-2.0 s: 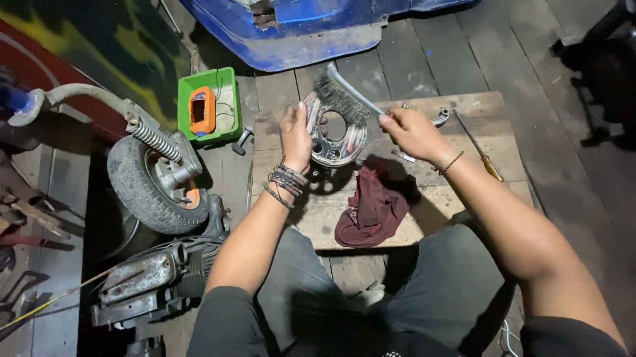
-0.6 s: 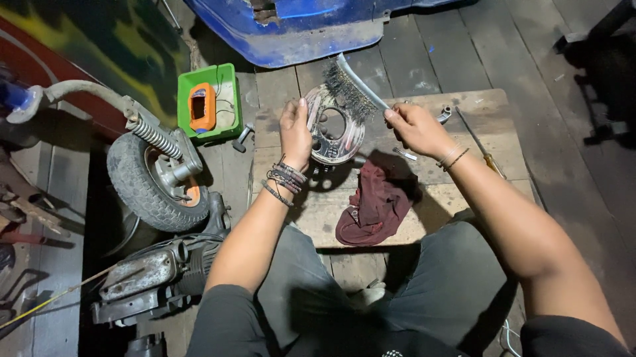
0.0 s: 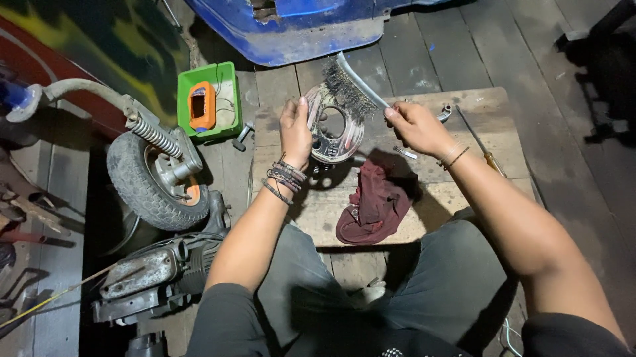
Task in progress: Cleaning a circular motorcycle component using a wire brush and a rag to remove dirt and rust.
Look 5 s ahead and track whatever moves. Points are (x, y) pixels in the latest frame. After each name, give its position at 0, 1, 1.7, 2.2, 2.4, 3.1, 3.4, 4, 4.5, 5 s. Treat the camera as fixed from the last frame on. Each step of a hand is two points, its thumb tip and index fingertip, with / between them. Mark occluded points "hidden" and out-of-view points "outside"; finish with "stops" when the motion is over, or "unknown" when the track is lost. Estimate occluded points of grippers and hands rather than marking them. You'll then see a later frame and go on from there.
wire brush with red handle: (369, 92) (372, 84) (385, 78) (371, 86) (378, 85) (364, 91) (385, 79) (364, 96) (377, 86) (388, 79)
left hand: (295, 99)/(302, 108) (310, 96)/(315, 107) (286, 95)/(293, 102) (293, 95)/(298, 101) (290, 96)/(298, 102) (293, 97)/(301, 100) (284, 96)/(293, 100) (288, 99)/(291, 100) (293, 95)/(302, 101) (282, 96)/(292, 100)
right hand: (388, 111)/(395, 127) (387, 104)/(391, 117) (398, 99)/(398, 116) (386, 111)/(385, 123) (392, 110)/(397, 117) (386, 110)/(387, 124) (398, 98)/(399, 117) (383, 116)/(387, 128) (390, 108)/(393, 124) (403, 97)/(406, 117)

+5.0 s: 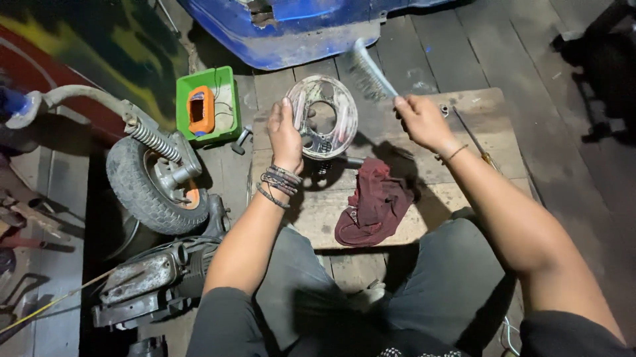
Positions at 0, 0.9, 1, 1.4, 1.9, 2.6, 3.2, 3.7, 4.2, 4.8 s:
round metal brake backing plate: (322, 117) (327, 119) (332, 121) (340, 126) (350, 129) (340, 125) (333, 123) (334, 127) stops
wire brush with red handle: (383, 81) (384, 71) (361, 94) (359, 95) (383, 71) (362, 97) (386, 80) stops
left hand: (278, 99)/(287, 103) (291, 96)/(299, 100) (294, 99)/(303, 101) (312, 95)/(306, 99) (317, 100)/(326, 107) (305, 97)/(297, 103) (299, 100)/(304, 98) (304, 102)/(312, 109) stops
right hand: (397, 98)/(400, 118) (394, 98)/(396, 110) (376, 115)/(379, 118) (373, 116)/(379, 112) (376, 110)/(387, 105) (372, 125)/(382, 121) (397, 115)/(407, 117) stops

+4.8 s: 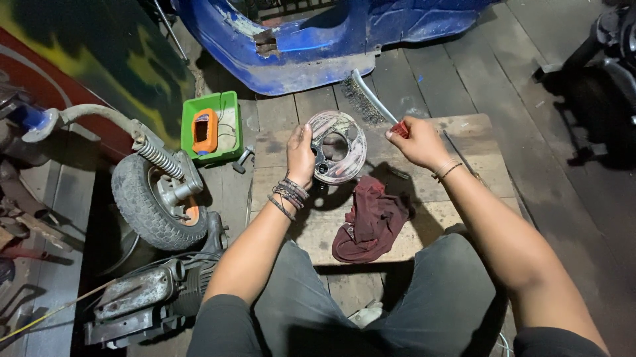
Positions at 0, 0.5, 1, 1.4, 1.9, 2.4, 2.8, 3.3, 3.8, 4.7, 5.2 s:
round metal brake backing plate: (335, 148) (334, 145) (334, 143) (335, 143) (351, 155) (350, 126) (328, 133) (334, 135) (330, 137) (339, 143) (343, 136)
wire brush with red handle: (378, 104) (359, 118) (365, 106) (357, 113) (377, 91) (413, 71) (357, 96) (344, 114) (352, 107) (379, 86) (385, 81)
left hand: (305, 123)/(314, 129) (302, 118)/(298, 121) (301, 122)/(296, 125) (307, 115)/(301, 120) (324, 124)/(328, 126) (322, 123)/(337, 122) (292, 126)/(307, 131) (300, 125)/(319, 132) (296, 125)/(315, 133) (306, 115)/(322, 125) (309, 127)/(322, 129)
right hand: (389, 137)/(401, 140) (375, 133)/(384, 144) (378, 124)/(384, 134) (371, 128)/(376, 141) (367, 128)/(384, 127) (384, 111)/(397, 110) (365, 123)/(375, 129) (362, 130)/(369, 133) (367, 126)/(373, 126) (377, 117)/(384, 123) (375, 117)/(386, 121)

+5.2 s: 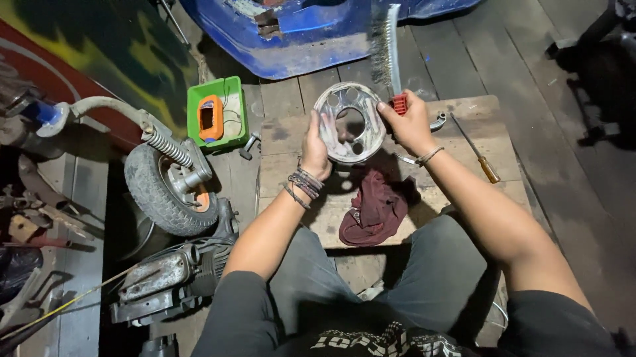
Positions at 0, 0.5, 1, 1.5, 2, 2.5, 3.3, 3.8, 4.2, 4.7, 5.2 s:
round metal brake backing plate: (350, 123) (339, 128) (344, 128) (339, 129) (341, 128) (337, 132) (339, 129) (338, 126) (339, 128) (333, 124) (344, 129)
wire brush with red handle: (393, 65) (381, 77) (397, 71) (383, 81) (390, 82) (364, 99) (372, 91) (372, 90) (387, 76) stops
left hand: (316, 115)/(329, 116) (304, 116)/(315, 116) (303, 110)/(318, 107) (301, 113)/(318, 113) (297, 108)/(315, 105) (301, 117)/(317, 113) (303, 110)/(323, 111) (301, 110)/(321, 107) (303, 114)/(320, 111) (291, 110)/(311, 109) (308, 112)/(322, 114)
right hand: (382, 103)/(394, 107) (393, 100)/(404, 109) (406, 94)/(413, 107) (398, 99)/(401, 115) (403, 99)/(407, 115) (380, 115)/(390, 123) (384, 111)/(391, 122) (379, 112)/(387, 120) (398, 97)/(400, 107) (403, 96)/(407, 109) (394, 101)/(396, 113)

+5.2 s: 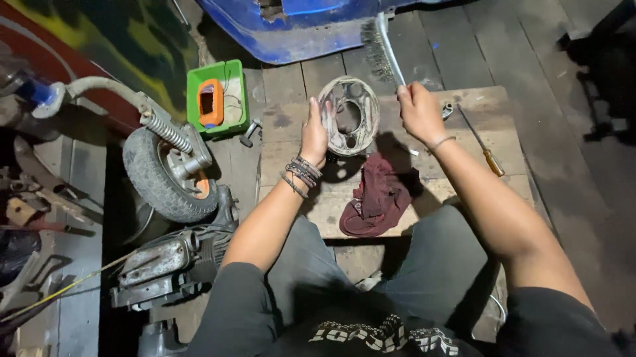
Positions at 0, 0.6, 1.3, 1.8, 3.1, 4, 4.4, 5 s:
round metal brake backing plate: (348, 116) (336, 112) (343, 119) (341, 112) (346, 121) (350, 115) (332, 116) (347, 119)
wire brush with red handle: (393, 64) (362, 77) (382, 66) (387, 64) (408, 53) (398, 48) (386, 72) (366, 92)
left hand: (312, 97)/(325, 100) (309, 92)/(320, 99) (309, 94)/(324, 101) (297, 95)/(323, 101) (308, 100)/(326, 107) (309, 96)/(323, 96) (294, 92)/(307, 95) (308, 97)/(326, 92)
right hand: (400, 88)/(401, 101) (373, 109)/(377, 111) (392, 94)/(401, 99) (399, 92)/(409, 95) (413, 81)/(421, 92) (388, 93)/(404, 91) (408, 102)/(414, 91) (395, 100)/(399, 98)

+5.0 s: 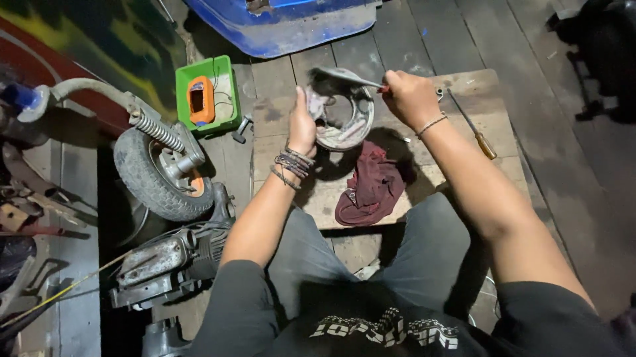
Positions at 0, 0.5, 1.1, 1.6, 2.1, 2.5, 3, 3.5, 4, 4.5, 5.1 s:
round metal brake backing plate: (339, 110) (341, 112) (331, 106) (331, 89) (343, 99) (354, 91) (325, 89) (322, 95) (340, 107) (333, 103) (330, 105)
wire brush with red handle: (358, 81) (361, 81) (383, 66) (379, 62) (407, 36) (425, 36) (399, 40) (354, 78) (354, 74) (362, 71) (357, 76)
left hand: (298, 89)/(317, 83) (300, 88)/(308, 91) (300, 88)/(318, 84) (334, 108)/(327, 100) (364, 136)/(354, 108) (337, 97)/(306, 66) (283, 87)/(295, 78) (288, 94)/(303, 101) (313, 88)/(326, 100) (300, 78)/(321, 96) (306, 104)/(310, 103)
right hand: (388, 88)/(391, 86) (385, 98)/(389, 87) (410, 88)/(414, 78) (393, 96)/(397, 86) (386, 76)/(390, 79) (392, 76)/(397, 63) (383, 81)/(398, 78) (373, 98)/(382, 95) (373, 97)/(386, 93) (381, 93)/(392, 92) (377, 97)/(388, 96)

